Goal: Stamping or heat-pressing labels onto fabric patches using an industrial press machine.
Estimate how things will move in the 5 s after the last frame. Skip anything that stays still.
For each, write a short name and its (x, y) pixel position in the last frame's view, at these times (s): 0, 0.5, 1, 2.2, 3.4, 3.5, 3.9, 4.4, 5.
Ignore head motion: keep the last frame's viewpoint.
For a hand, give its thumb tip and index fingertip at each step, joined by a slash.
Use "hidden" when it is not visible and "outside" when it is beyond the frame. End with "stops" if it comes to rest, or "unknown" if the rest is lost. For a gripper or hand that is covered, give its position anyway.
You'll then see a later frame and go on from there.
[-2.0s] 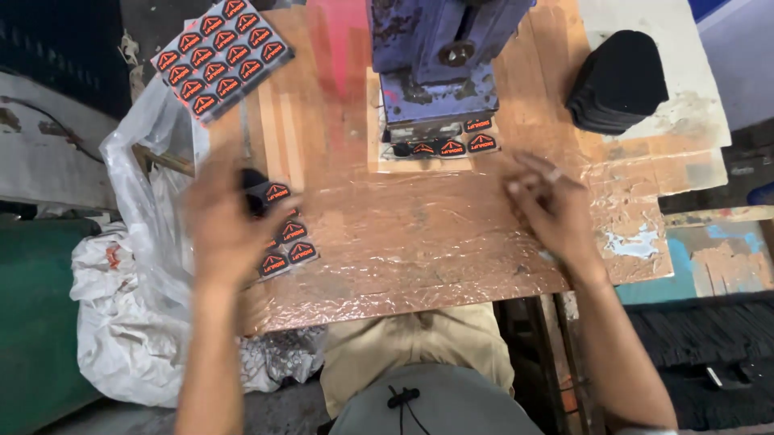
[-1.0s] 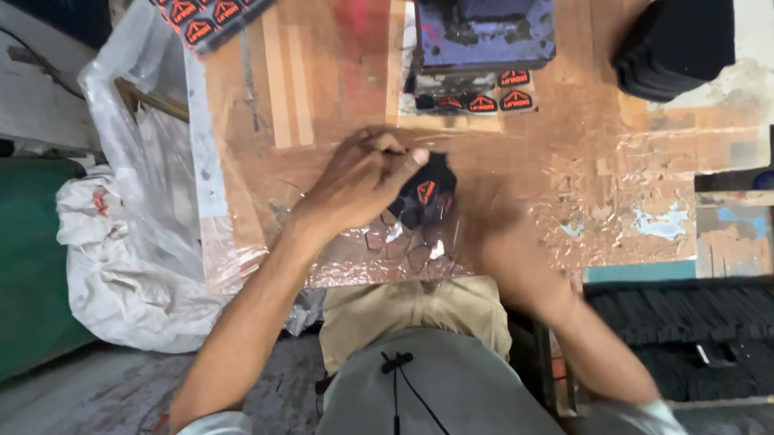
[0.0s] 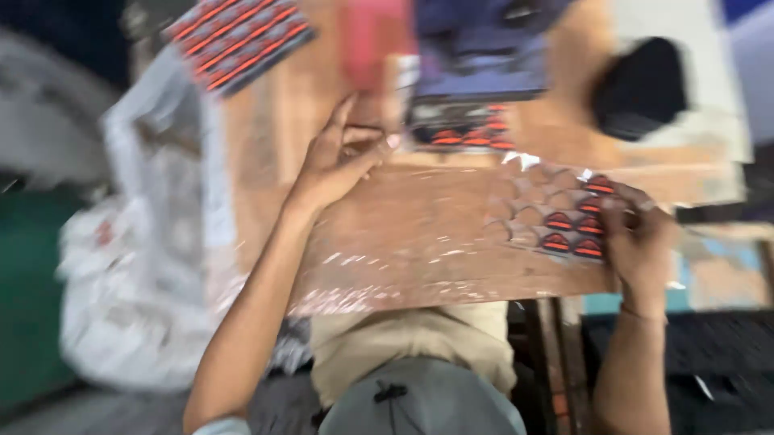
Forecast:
clear sheet of orange and black labels: (554, 211) (597, 214) (597, 214) (597, 214) (420, 182) (432, 160) (429, 124) (426, 132) (422, 131)
clear sheet of orange and black labels: (460, 130) (413, 142) (276, 202) (264, 201) (264, 201) (264, 201) (264, 201) (264, 201) (240, 218)
black fabric patch: (440, 133) (380, 125) (264, 203) (247, 203) (247, 203) (247, 203) (247, 203) (247, 203) (222, 210)
black fabric patch: hidden (667, 74) (645, 131) (442, 139) (442, 131) stops
left hand: (388, 145)/(353, 89) (391, 165)/(363, 90) (316, 223)/(264, 175) (415, 139)/(409, 126) (418, 191)/(425, 141) (422, 185)/(424, 140) (424, 181)/(417, 135) (423, 183)/(417, 139) (240, 224)/(217, 201)
right hand: (607, 202)/(611, 189) (655, 129)/(673, 100) (655, 194)/(657, 196) (466, 147)/(481, 145) (472, 200)/(468, 171) (485, 170)/(483, 133) (475, 129)/(485, 110) (471, 136)/(484, 116) (519, 219)/(524, 207)

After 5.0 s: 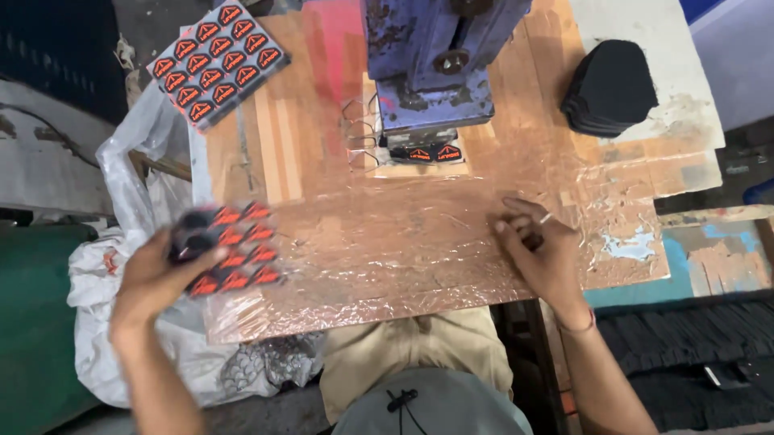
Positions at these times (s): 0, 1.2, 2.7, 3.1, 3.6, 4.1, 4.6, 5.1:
clear sheet of orange and black labels: (403, 143) (403, 143) (268, 209) (236, 222) stops
clear sheet of orange and black labels: (221, 251) (515, 234) (567, 204) (567, 204) (567, 204) (567, 204) (653, 231) (419, 174)
black fabric patch: (203, 244) (370, 215) hidden hidden hidden hidden hidden hidden
black fabric patch: (418, 151) (418, 151) (268, 204) (245, 220) stops
black fabric patch: hidden hidden (629, 71) (415, 161) (416, 145) (417, 141) stops
left hand: (223, 256)/(199, 233) (415, 233)/(408, 200) (279, 232)/(211, 171) (347, 204)/(309, 152) (404, 189)/(394, 143) (413, 198)/(394, 147) (406, 199)/(393, 151) (400, 198)/(394, 149)
right hand: (500, 228)/(504, 216) (538, 238)/(538, 228) (640, 111)/(643, 104) (425, 247)/(434, 184) (431, 191)/(436, 148) (431, 191)/(439, 148) (682, 250)/(687, 255) (470, 188)/(465, 156)

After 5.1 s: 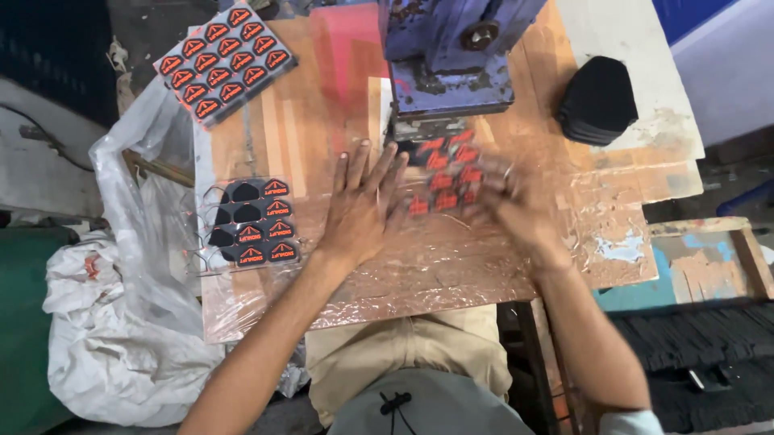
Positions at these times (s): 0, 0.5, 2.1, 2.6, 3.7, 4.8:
clear sheet of orange and black labels: (239, 226) (239, 226) (239, 226) (239, 226) (239, 226) (378, 245)
clear sheet of orange and black labels: (426, 179) (441, 133) (455, 126) stops
black fabric patch: (249, 225) (249, 225) (249, 225) (249, 225) (249, 225) (374, 235)
right hand: (473, 193)/(469, 164) (479, 125)/(475, 124) (684, 339)/(698, 318) (657, 302)/(668, 281) (536, 212)/(533, 201) (400, 211)/(395, 201)

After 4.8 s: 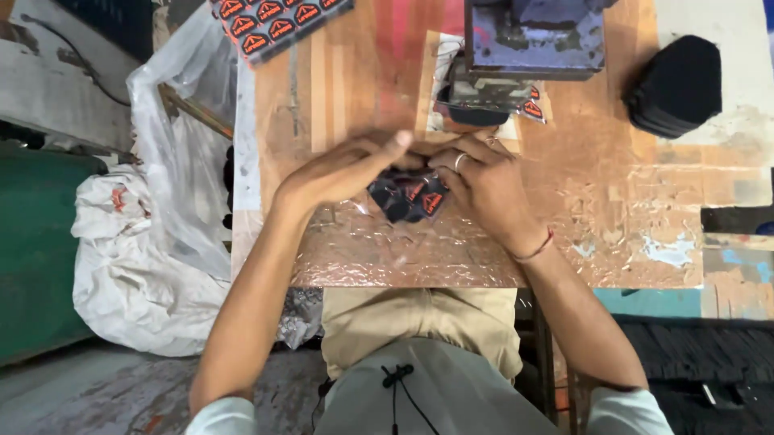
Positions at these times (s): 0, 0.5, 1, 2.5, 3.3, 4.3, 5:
clear sheet of orange and black labels: (409, 205) (510, 218) (576, 164) (637, 171) stops
clear sheet of orange and black labels: (514, 99) (514, 99) (514, 99) (288, 146) stops
black fabric patch: (406, 193) (381, 168) hidden hidden hidden hidden hidden
black fabric patch: (476, 111) (476, 111) (476, 111) (273, 170) stops
black fabric patch: hidden hidden hidden hidden (479, 161) (476, 94) (481, 88)
stack of black fabric patches: (675, 87) (675, 87) (675, 87) (675, 87) (675, 87) (675, 87) (677, 69)
left hand: (397, 130)/(401, 125) (417, 196)/(407, 165) (198, 122)/(192, 117) (274, 205)/(211, 128) (435, 173)/(419, 125) (447, 135)/(442, 94) (454, 147)/(453, 104)
right hand: (438, 171)/(435, 159) (566, 240)/(561, 231) (624, 202)/(627, 195) (720, 128)/(728, 119) (505, 196)/(517, 168) (500, 105)/(517, 109) (665, 80)/(737, 69)

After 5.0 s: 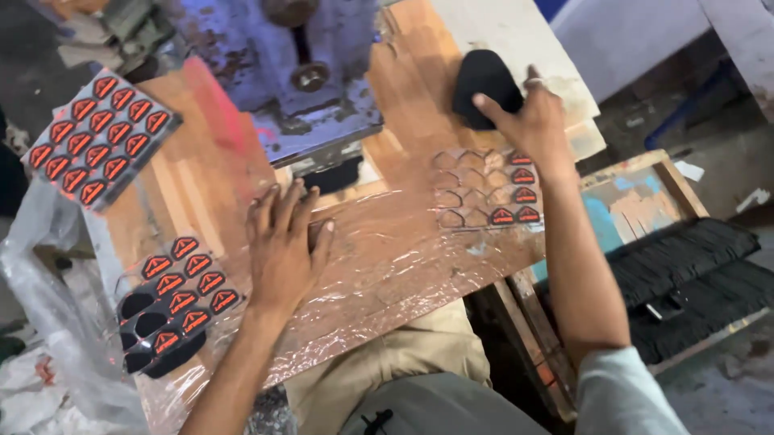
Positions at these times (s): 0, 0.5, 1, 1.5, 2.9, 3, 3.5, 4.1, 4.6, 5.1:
clear sheet of orange and black labels: (489, 188) (489, 188) (489, 188) (489, 188) (314, 243) (322, 229) (314, 161) (303, 162) (288, 164) (288, 164)
clear sheet of orange and black labels: (173, 302) (173, 302) (173, 302) (173, 302) (173, 302) (173, 302) (173, 302) (173, 302) (173, 302) (298, 286)
black fabric patch: (163, 335) (163, 335) (163, 335) (163, 335) (163, 335) (163, 335) (163, 335) (163, 335) (163, 335) (277, 310)
stack of black fabric patches: (487, 89) (447, 161) (344, 237) (329, 245) (476, 90) stops
left hand: (332, 229)/(314, 194) (352, 256)/(315, 207) (337, 262)/(306, 231) (329, 265)/(302, 231) (335, 229)/(309, 185) (334, 229)/(309, 185) (335, 228)/(306, 186) (339, 228)/(304, 183) (262, 279)/(223, 241) (282, 320)/(246, 291)
right hand: (477, 105)/(523, 78) (448, 187)/(452, 162) (357, 249)/(350, 225) (337, 260)/(334, 237) (374, 226)/(362, 217) (371, 214)/(361, 196) (374, 148)/(371, 149) (370, 143)/(370, 156) (415, 183)/(408, 182) (352, 298)/(341, 249)

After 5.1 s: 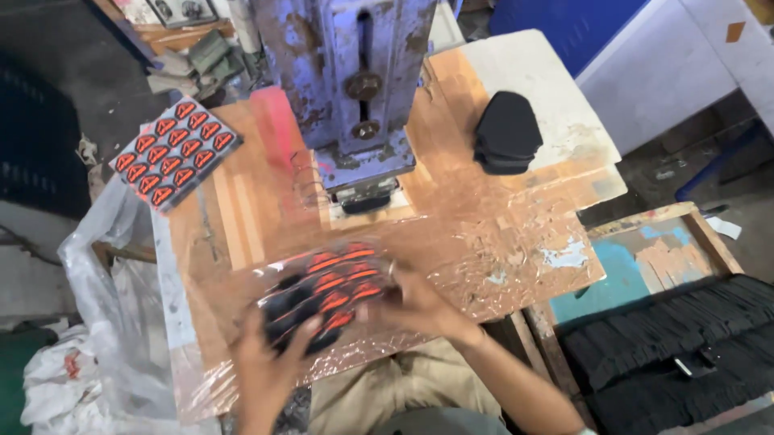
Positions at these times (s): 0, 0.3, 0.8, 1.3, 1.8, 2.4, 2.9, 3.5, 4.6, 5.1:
clear sheet of orange and black labels: (324, 179) (324, 179) (324, 179) (324, 179) (342, 186) (195, 282) stops
clear sheet of orange and black labels: (324, 294) (352, 270) (478, 292) (469, 223) (499, 225) (499, 225) (499, 225) (571, 234) (359, 214) (358, 215)
black fabric patch: (302, 314) (337, 274) (347, 273) hidden hidden hidden hidden hidden hidden hidden
black fabric patch: (365, 201) (365, 201) (365, 201) (365, 201) (364, 196) (203, 297) stops
black fabric patch: hidden hidden hidden hidden (508, 120) (392, 248) (357, 193) stops
left hand: (305, 325)/(275, 294) (298, 248)/(309, 227) (371, 269)/(358, 256) (175, 272)/(137, 251) (364, 194)/(317, 132) (221, 327)/(131, 262) (362, 236)/(342, 194) (359, 240)/(341, 199) (338, 241)/(340, 200) (337, 242)/(342, 202)
right hand: (372, 311)/(367, 264) (386, 248)/(364, 235) (496, 300)/(485, 281) (514, 224)/(519, 212) (528, 181)/(549, 148) (421, 308)/(417, 269) (383, 242)/(377, 194) (600, 229)/(608, 229) (400, 198)/(406, 168) (401, 199)/(405, 183)

